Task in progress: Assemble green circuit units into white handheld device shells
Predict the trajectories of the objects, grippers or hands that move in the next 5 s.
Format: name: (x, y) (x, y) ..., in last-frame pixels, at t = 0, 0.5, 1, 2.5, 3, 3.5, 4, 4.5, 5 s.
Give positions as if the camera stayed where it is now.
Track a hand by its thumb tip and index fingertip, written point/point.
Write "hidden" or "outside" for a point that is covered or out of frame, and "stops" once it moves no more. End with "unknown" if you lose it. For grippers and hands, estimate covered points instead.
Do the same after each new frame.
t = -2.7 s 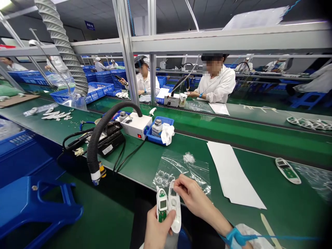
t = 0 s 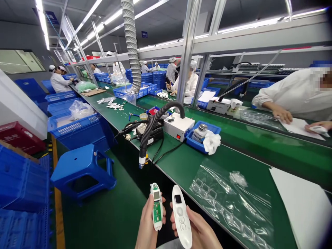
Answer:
white device shell with green circuit board: (157, 206) (173, 207) (199, 208) outside outside outside outside outside outside
white front cover with buttons: (181, 216) (189, 214) (205, 213) hidden hidden hidden outside outside outside
left hand: (153, 194)/(162, 196) (174, 202)/(174, 197) (194, 206)/(184, 195) unknown
right hand: (186, 205)/(172, 209) (188, 215)/(177, 205) (194, 218)/(186, 202) outside outside outside (328, 243)/outside (318, 238)/outside (317, 237)/(304, 229)

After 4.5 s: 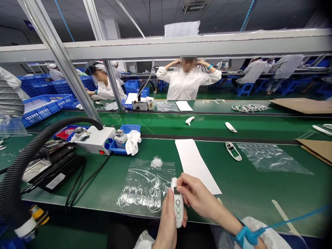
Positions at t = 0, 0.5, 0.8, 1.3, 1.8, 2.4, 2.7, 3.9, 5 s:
white device shell with green circuit board: (176, 203) (175, 200) (174, 197) (126, 122) stops
white front cover with buttons: (178, 203) (177, 203) (175, 198) (125, 123) stops
white device shell with green circuit board: (233, 151) (233, 151) (233, 151) (233, 151) (220, 151) (170, 182) (161, 182) (145, 182) (130, 178)
white front cover with buttons: (231, 127) (231, 127) (231, 127) (231, 127) (231, 127) (231, 127) (231, 127) (231, 127) (170, 128)
left hand: (169, 188)/(183, 201) (173, 189)/(181, 203) (169, 186)/(172, 186) (199, 202)/(201, 181) (199, 184)/(198, 178) (177, 180)/(177, 181) (168, 180)/(167, 182) (152, 178)/(153, 180) (137, 174)/(140, 175)
right hand: (179, 185)/(182, 193) (176, 187)/(175, 184) (176, 175)/(174, 180) (186, 139)/(184, 137) (219, 152)/(219, 156) (173, 170)/(174, 173) (167, 172)/(167, 178) (150, 171)/(152, 177) (172, 126)/(173, 126)

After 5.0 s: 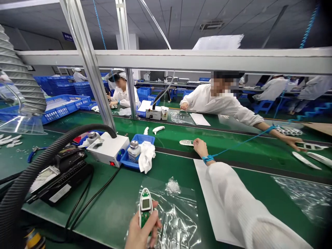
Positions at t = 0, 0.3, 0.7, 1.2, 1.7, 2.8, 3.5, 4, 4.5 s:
white device shell with green circuit board: (146, 210) (140, 236) outside outside outside outside outside outside outside
white front cover with buttons: (187, 143) (172, 234) outside outside outside outside outside outside outside
small clear display lens: hidden hidden hidden hidden (155, 225) (142, 246) hidden hidden hidden
left hand: (157, 207)/(156, 204) (158, 235)/(156, 236) outside outside outside outside outside outside outside
right hand: (192, 142)/(192, 142) (175, 194)/(171, 200) (155, 218)/(155, 227) (153, 227)/(152, 236) (158, 218)/(159, 229) (145, 246)/outside outside outside outside

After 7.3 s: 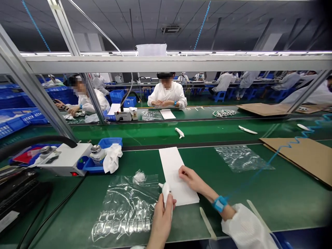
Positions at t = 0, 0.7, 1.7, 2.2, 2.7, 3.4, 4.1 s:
white device shell with green circuit board: (167, 197) (163, 213) (162, 217) (149, 141) (105, 133) stops
white front cover with buttons: hidden (165, 213) (164, 217) (148, 141) (105, 132) stops
white device shell with green circuit board: (179, 133) (179, 133) (179, 133) (179, 133) (133, 137) (117, 219) (106, 224)
left hand: (171, 193)/(173, 195) (151, 199)/(166, 210) (152, 203)/(160, 218) (118, 196)/(123, 187) unknown
right hand: (180, 175)/(182, 178) (161, 196)/(163, 202) (149, 198)/(150, 205) (149, 139)/(149, 139) (150, 143)/(150, 141) (141, 199)/(142, 201) (137, 189)/(136, 197)

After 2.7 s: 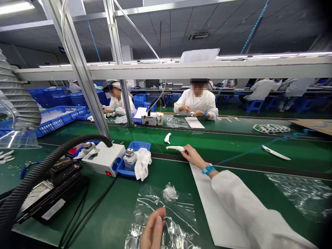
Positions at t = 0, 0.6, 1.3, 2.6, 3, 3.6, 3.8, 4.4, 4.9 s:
white device shell with green circuit board: (176, 148) outside outside hidden hidden outside outside outside outside
white front cover with buttons: (275, 153) (275, 153) (275, 153) (249, 146) (232, 167) hidden outside outside hidden
small clear display lens: hidden hidden hidden hidden hidden hidden hidden (140, 248) (132, 248)
right hand: (182, 153)/(181, 150) (188, 227)/(190, 231) (184, 214)/(182, 223) (245, 156)/(246, 152) (227, 172)/(217, 166) outside (147, 227)/(145, 231) (145, 238)/outside (139, 248)/outside

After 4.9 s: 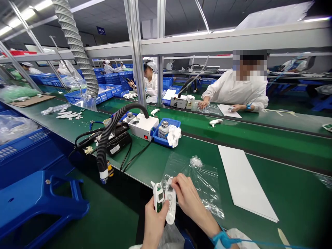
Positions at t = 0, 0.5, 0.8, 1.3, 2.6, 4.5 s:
white device shell with green circuit board: (158, 199) (157, 202) (132, 207) (100, 203) (120, 217) hidden
white front cover with buttons: (170, 201) (168, 202) (152, 200) (102, 199) (131, 217) hidden
small clear display lens: (169, 181) (168, 188) hidden hidden hidden hidden
left hand: (169, 199)/(168, 195) (167, 199)/(166, 200) (130, 197)/(136, 195) (93, 192)/(108, 192) (113, 204)/(126, 204) unknown
right hand: (174, 182)/(174, 190) (169, 189)/(174, 192) (150, 196)/(151, 202) (113, 180)/(112, 193) (140, 204)/(133, 216) (270, 207)/(263, 207)

